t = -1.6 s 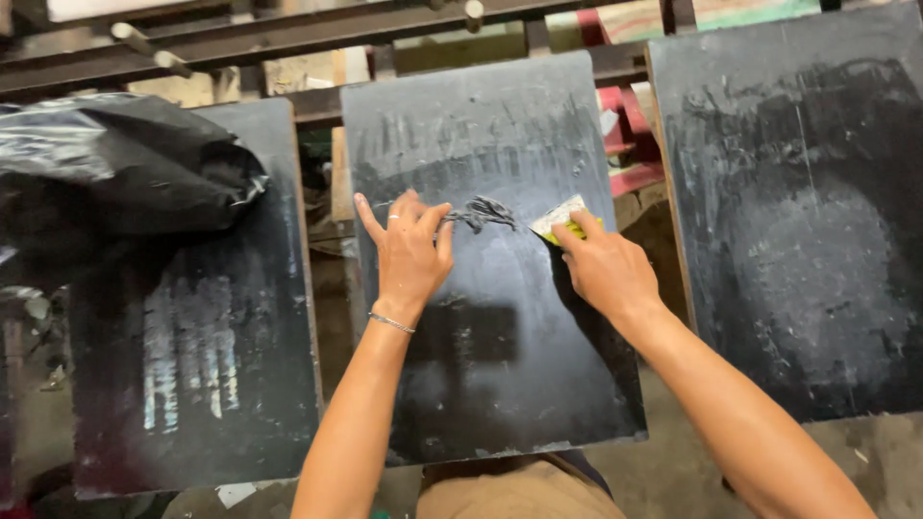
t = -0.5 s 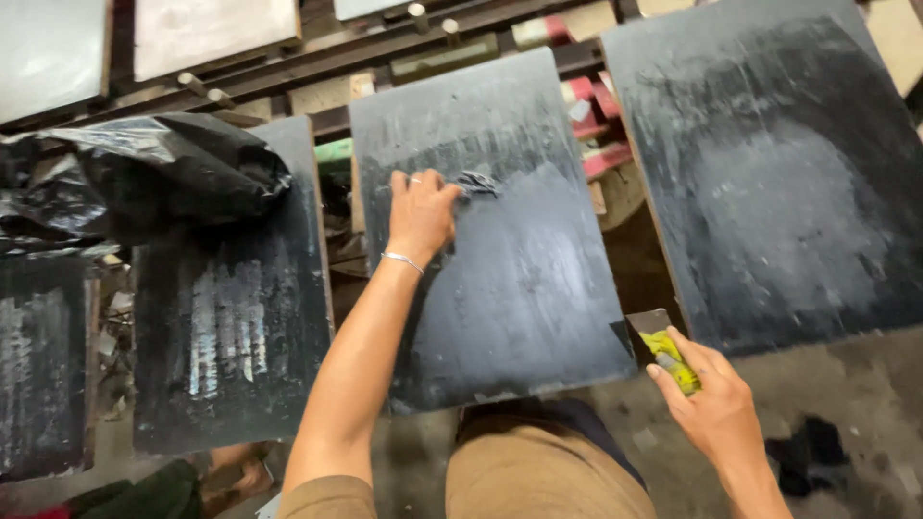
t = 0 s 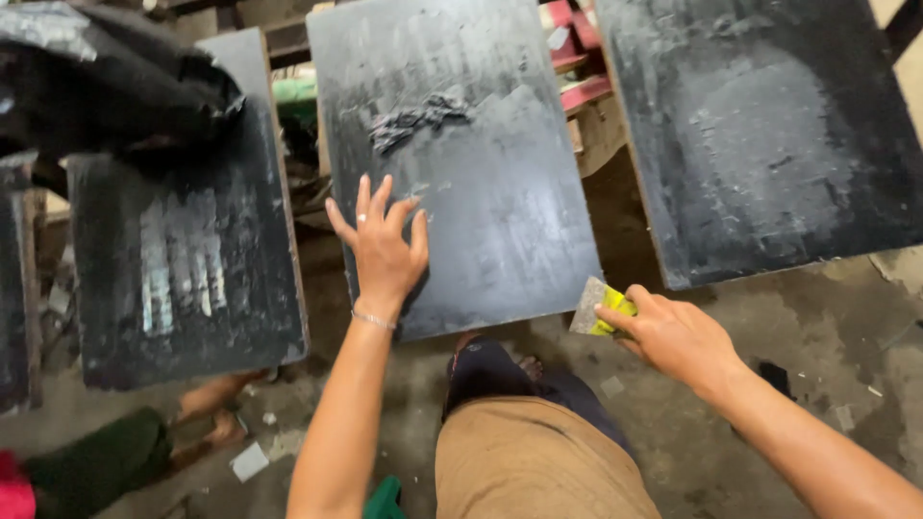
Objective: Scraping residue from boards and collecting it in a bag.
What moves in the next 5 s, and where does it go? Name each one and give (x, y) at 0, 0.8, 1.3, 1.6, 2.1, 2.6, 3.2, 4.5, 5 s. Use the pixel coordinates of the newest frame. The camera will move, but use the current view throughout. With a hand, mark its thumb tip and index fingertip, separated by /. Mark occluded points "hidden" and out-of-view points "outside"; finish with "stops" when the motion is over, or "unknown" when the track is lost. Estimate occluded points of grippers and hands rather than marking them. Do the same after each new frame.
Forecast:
scraper with yellow-wrapped handle: (604, 310) (445, 338) (404, 346) (376, 273) (402, 186) (465, 288) (451, 241) (445, 200) (420, 224)
left hand: (422, 217)/(414, 208) (334, 348)/(328, 331) (239, 356)/(251, 340) (231, 350)/(239, 333) (242, 343)/(250, 326) (244, 335)/(254, 318) (261, 328)/(272, 310) (296, 307)/(298, 287) (421, 192)/(424, 188)
right hand: (623, 345)/(605, 322) (456, 372)/(446, 343) (396, 375)/(399, 343) (369, 299)/(377, 276) (393, 207)/(407, 193) (457, 311)/(458, 279) (447, 265)/(445, 238) (437, 220)/(441, 198) (424, 257)/(427, 195)

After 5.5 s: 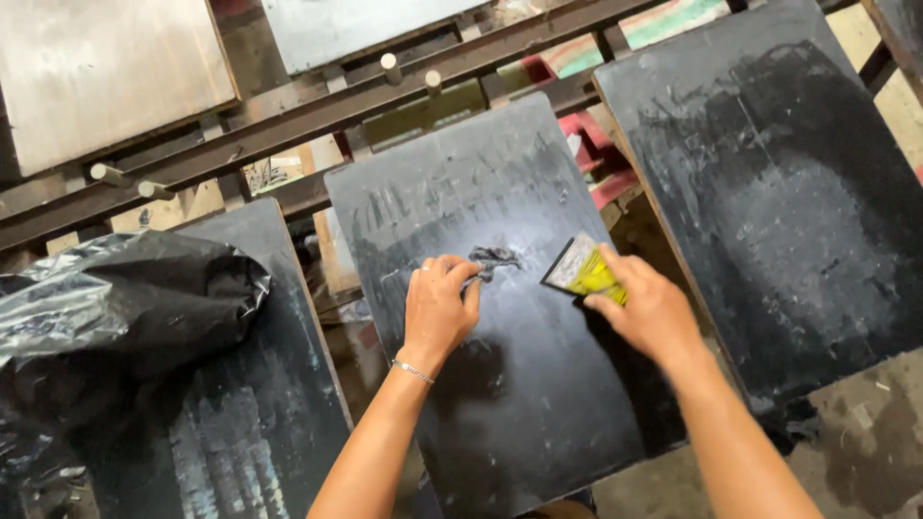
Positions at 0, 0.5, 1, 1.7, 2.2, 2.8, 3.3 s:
scraper with yellow-wrapped handle: (586, 272) (608, 221) (573, 260) (465, 278) (444, 269) (130, 376) outside
clump of dark scraped residue: (485, 262) (461, 278) (483, 267) (444, 281) (432, 268) (192, 460) (39, 392)
left hand: (475, 283)/(478, 274) (555, 198)/(558, 194) (457, 252)/(469, 258) (433, 309)/(420, 254) (416, 269)/(410, 264) (97, 497)/(102, 479) outside/(9, 417)
right hand: (592, 303)/(601, 247) (622, 249)/(620, 199) (589, 285)/(579, 234) (484, 289)/(449, 262) (474, 295)/(431, 247) (111, 409)/(91, 307) outside

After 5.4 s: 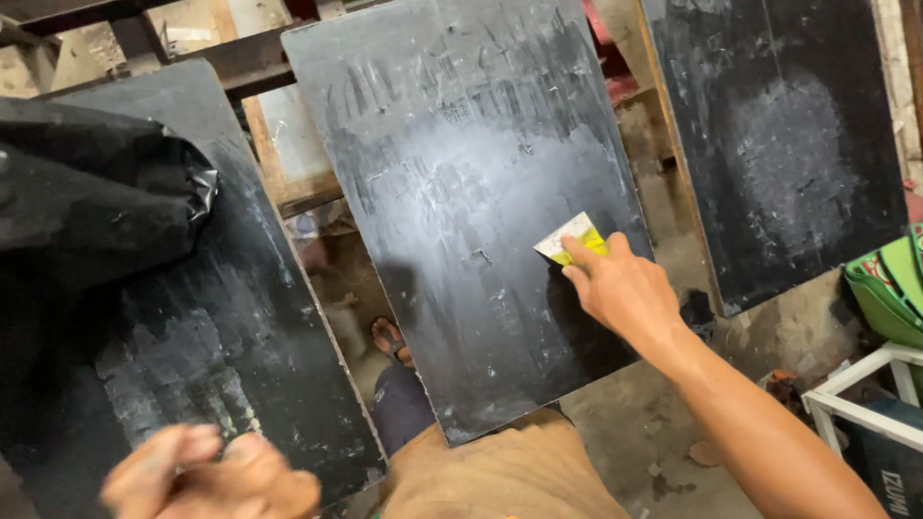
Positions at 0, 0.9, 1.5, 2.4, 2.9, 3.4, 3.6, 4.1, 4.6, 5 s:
scraper with yellow-wrapped handle: (574, 242) (545, 320) (539, 302) (523, 275) (525, 255) (507, 242) (501, 248) (499, 255) (554, 265) (562, 268)
left hand: (251, 446)/(192, 439) (324, 500)/(296, 473) (337, 502)/(304, 474) (357, 482)/(322, 456) (374, 459)/(341, 427) (385, 432)/(352, 403) (385, 413)/(352, 383) (438, 257)/(434, 227) (434, 233)/(453, 245) (443, 239)/(443, 240)
right hand: (572, 271)/(568, 241) (544, 350)/(533, 314) (538, 322)/(527, 294) (528, 306)/(515, 274) (524, 278)/(514, 243) (507, 270)/(494, 237) (502, 276)/(487, 242) (504, 285)/(503, 232) (549, 284)/(569, 233) (557, 286)/(573, 236)

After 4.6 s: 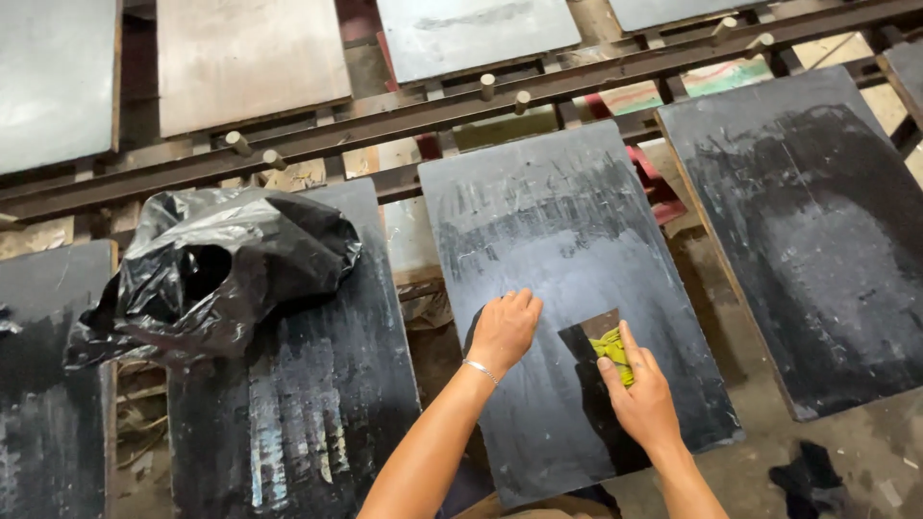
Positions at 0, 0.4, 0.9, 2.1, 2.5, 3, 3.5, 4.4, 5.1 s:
scraper with yellow-wrapped handle: (610, 346) (618, 348) (599, 334) (620, 364) (605, 394) (555, 490) (554, 508) (727, 440) (769, 454)
left hand: (509, 316)/(523, 326) (515, 315)/(515, 317) (427, 350)/(421, 343) (162, 313)/(164, 322) (120, 350)/(112, 318) (361, 493)/(360, 463) (493, 416)/(481, 419) (491, 486)/(494, 492) outside
right hand: (605, 359)/(624, 321) (612, 362)/(628, 324) (594, 351)/(603, 313) (611, 374)/(632, 342) (590, 408)/(613, 352) outside/(548, 480) outside/(548, 495) (728, 475)/(721, 423) (778, 487)/(761, 450)

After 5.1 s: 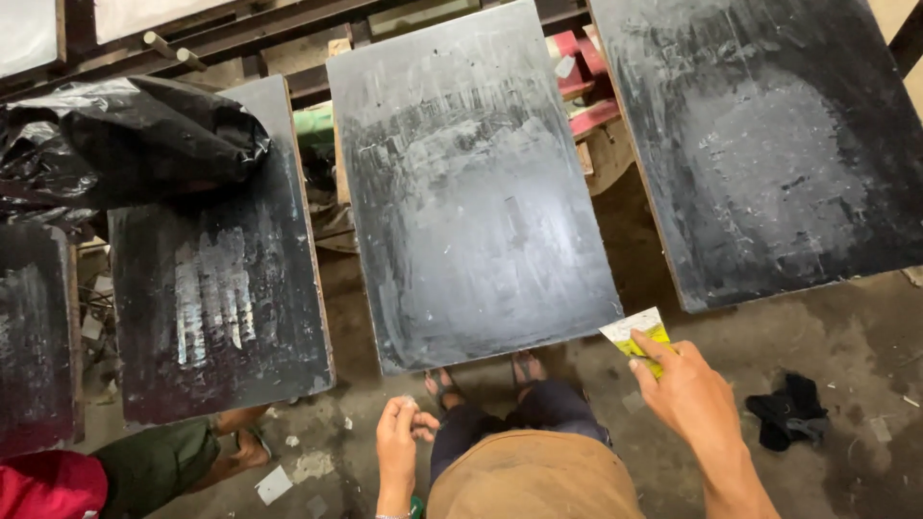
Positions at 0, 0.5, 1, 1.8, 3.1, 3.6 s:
scraper with yellow-wrapped handle: (640, 337) (616, 300) (565, 213) (506, 177) (502, 188) (485, 220)
left hand: (410, 403)/(417, 411) (420, 415)/(427, 420) (410, 401)/(421, 408) (409, 293)/(426, 285) (393, 295)/(410, 284) (384, 291)/(398, 282)
right hand: (638, 366)/(638, 335) (628, 348)/(631, 359) (570, 232)/(562, 214) (505, 194)/(501, 178) (513, 206)/(491, 196) (510, 228)/(485, 229)

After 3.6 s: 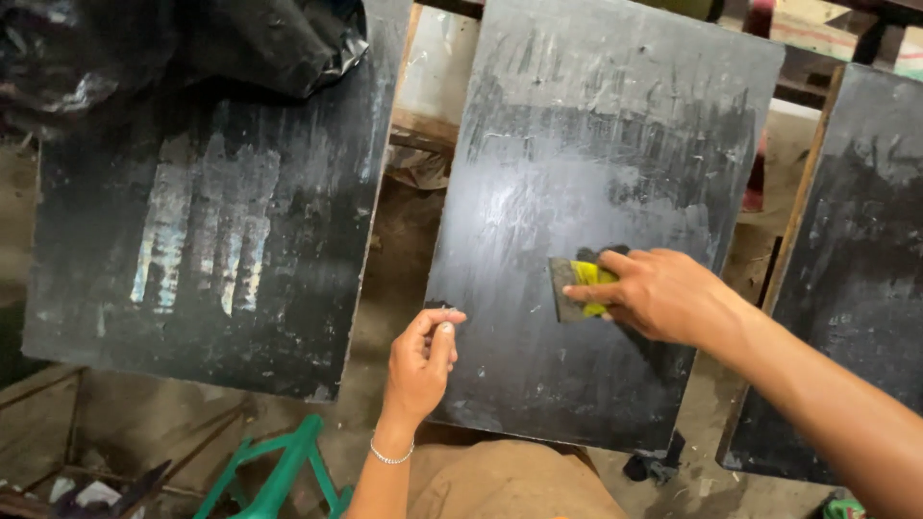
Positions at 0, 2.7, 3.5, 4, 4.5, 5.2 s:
scraper with yellow-wrapped handle: (583, 288) hidden (597, 430) (550, 408) (527, 292) (470, 434)
left hand: (444, 329)/(460, 322) outside unknown

